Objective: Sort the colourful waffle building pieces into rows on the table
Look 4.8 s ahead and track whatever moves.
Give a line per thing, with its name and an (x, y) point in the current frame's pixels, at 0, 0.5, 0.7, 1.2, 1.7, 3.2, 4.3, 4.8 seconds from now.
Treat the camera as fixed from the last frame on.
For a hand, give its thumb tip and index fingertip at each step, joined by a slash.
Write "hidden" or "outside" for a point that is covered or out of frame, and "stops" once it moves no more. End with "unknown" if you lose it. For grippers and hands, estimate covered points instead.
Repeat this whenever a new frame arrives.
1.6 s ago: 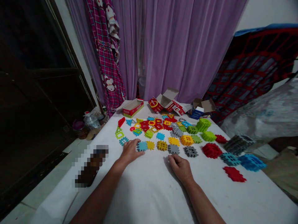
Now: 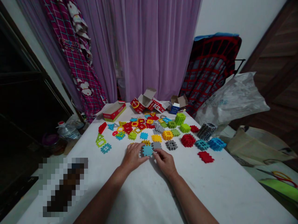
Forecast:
pale blue solid waffle tile: (148, 151) (143, 140) (134, 133) (125, 142) (126, 144) stops
bright blue waffle tile: (120, 136) (120, 136) (120, 136) (120, 136) (120, 136) (124, 139) (145, 134) (144, 135)
left hand: (147, 157)/(146, 145) (141, 146)/(140, 137) (132, 139)/(130, 131) (125, 148)/(124, 141) (121, 140)/(120, 136) (119, 143)/(126, 137) (144, 140)/(146, 132) (142, 140)/(143, 133)

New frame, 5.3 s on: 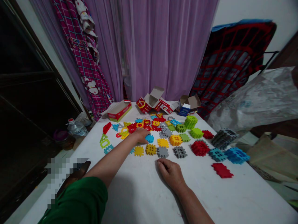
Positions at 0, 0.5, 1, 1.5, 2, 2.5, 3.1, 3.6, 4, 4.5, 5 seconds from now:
lime green square frame piece: (105, 143) (105, 143) (105, 143) (105, 143) (105, 143) (105, 143) (105, 143) (105, 143) (105, 143) (105, 143) (110, 139)
left hand: (148, 144)/(150, 136) (147, 144)/(150, 137) (151, 142)/(151, 134) (151, 156)/(154, 144) (151, 156)/(153, 145) (151, 156)/(153, 143) (127, 147)/(129, 143) (124, 147)/(128, 144) (123, 149)/(128, 146) (121, 148)/(126, 144) (117, 140)/(113, 136)

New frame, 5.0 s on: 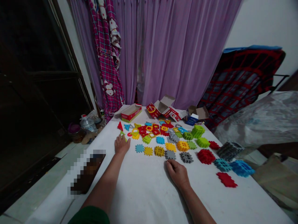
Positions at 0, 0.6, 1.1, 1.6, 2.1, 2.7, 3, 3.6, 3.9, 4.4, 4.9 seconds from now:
lime green square frame piece: (122, 136) (130, 142) (135, 132) (160, 149) (164, 152) (165, 153) (168, 153) (200, 126) stops
left hand: (128, 138)/(124, 134) (131, 143)/(130, 138) (133, 135)/(134, 136) (161, 148)/(157, 150) (165, 152)/(158, 153) (164, 152)/(160, 153) (162, 150)/(159, 153) (151, 147)/(153, 151) stops
right hand: (167, 162)/(165, 164) (169, 164)/(167, 165) (169, 162)/(165, 164) (166, 159)/(168, 151) (164, 160)/(168, 152) (165, 159)/(169, 153) (169, 159)/(173, 153) (198, 128)/(205, 128) (199, 128)/(205, 128) (198, 129)/(204, 129) (199, 128)/(206, 127)

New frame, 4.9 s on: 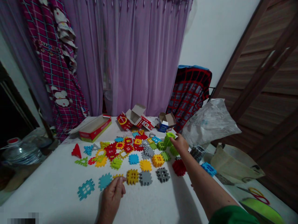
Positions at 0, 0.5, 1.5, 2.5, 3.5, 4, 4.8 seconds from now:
lime green square frame piece: (116, 163) (116, 163) (117, 165) (120, 158) (113, 172) (113, 170) (170, 137)
left hand: (122, 179)/(125, 182) (111, 174)/(115, 180) (101, 170)/(107, 176) (103, 170)/(108, 173) (112, 171)/(113, 172) (113, 170)/(111, 174) (113, 171)/(115, 173)
right hand: (171, 137)/(176, 134) (139, 154)/(137, 153) (122, 160)/(123, 158) (124, 158)/(123, 163) (120, 165)/(123, 171) (120, 175)/(123, 169) (172, 139)/(175, 139)

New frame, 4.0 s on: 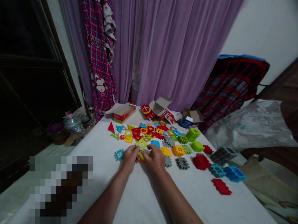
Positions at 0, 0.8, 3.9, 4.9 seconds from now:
lime green square frame piece: (142, 145) (195, 130) (198, 128) (196, 127)
right hand: (144, 151)/(146, 148) (196, 134)/(199, 135) unknown

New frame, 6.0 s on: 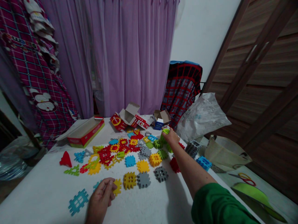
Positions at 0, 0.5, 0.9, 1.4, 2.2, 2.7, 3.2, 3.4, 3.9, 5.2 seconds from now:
left hand: (113, 181)/(113, 182) (113, 181)/(114, 181) (112, 181)/(113, 181) (113, 181)/(114, 181) (114, 181)/(115, 182) (114, 182)/(114, 182) (114, 182)/(115, 182) (114, 182)/(115, 182) (113, 182)/(114, 181) (116, 191)/(118, 197)

